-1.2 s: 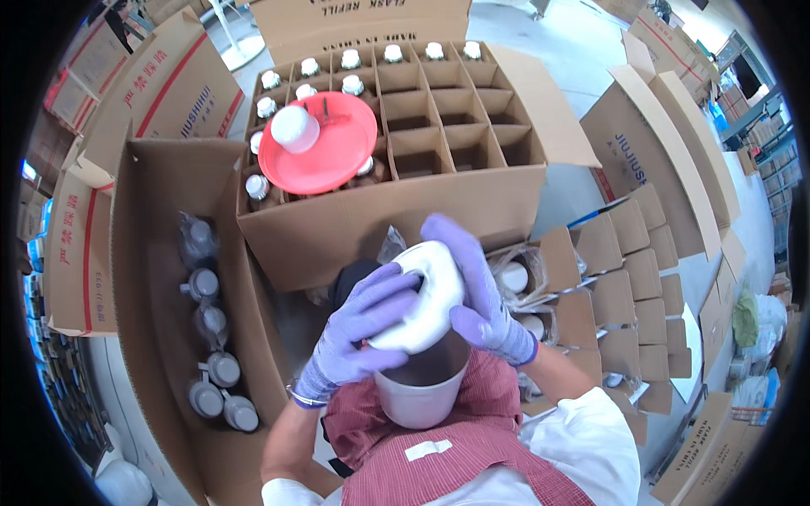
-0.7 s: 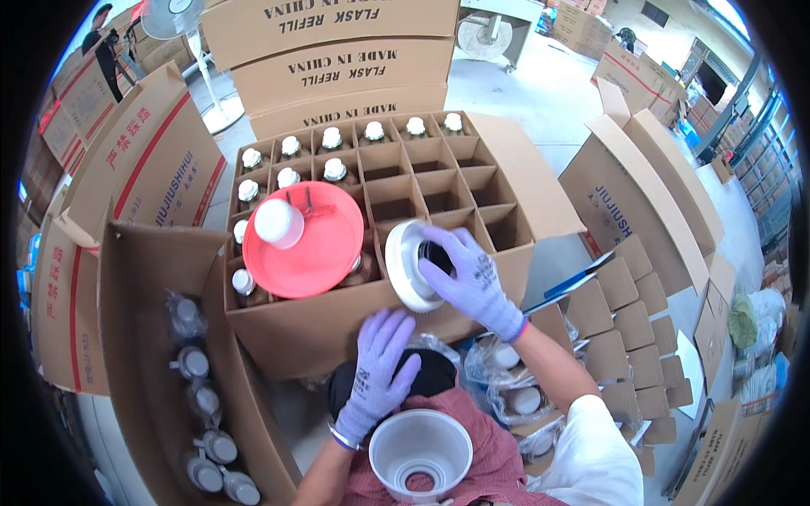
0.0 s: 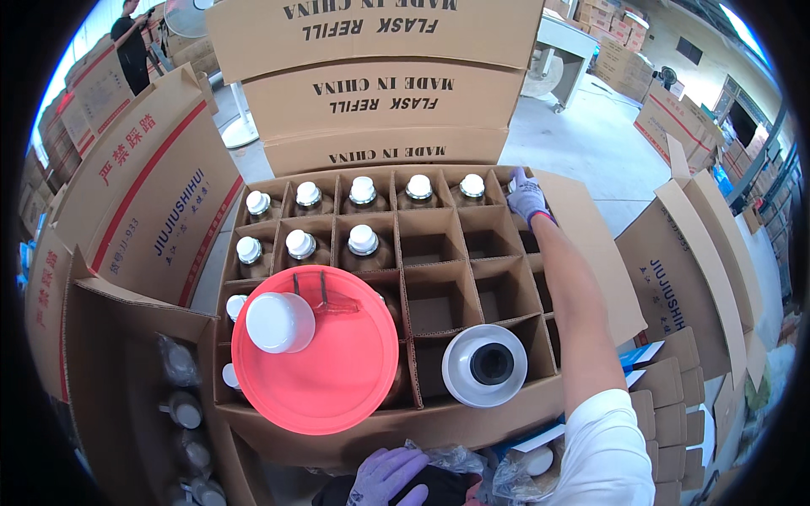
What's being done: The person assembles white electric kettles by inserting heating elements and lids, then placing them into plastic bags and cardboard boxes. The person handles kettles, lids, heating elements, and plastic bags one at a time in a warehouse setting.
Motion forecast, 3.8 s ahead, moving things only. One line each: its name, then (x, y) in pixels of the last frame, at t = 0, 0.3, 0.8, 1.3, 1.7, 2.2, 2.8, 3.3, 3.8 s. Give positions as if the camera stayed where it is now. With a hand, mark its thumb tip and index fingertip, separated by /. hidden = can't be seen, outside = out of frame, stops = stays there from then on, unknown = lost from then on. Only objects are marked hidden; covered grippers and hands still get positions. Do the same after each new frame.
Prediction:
white round base cap with black center: (485, 366) (485, 366) (485, 366) (485, 366) (485, 366) (485, 366) (470, 365) (441, 497) outside
silver glass flask liner: (516, 187) (552, 183) outside outside outside outside outside outside outside
left hand: (425, 490)/(422, 458) (433, 490)/(430, 461) outside/(299, 481) outside outside outside/(330, 495) outside outside outside
right hand: (505, 198)/(510, 173) (565, 197)/(579, 168) outside/(522, 469) outside unknown

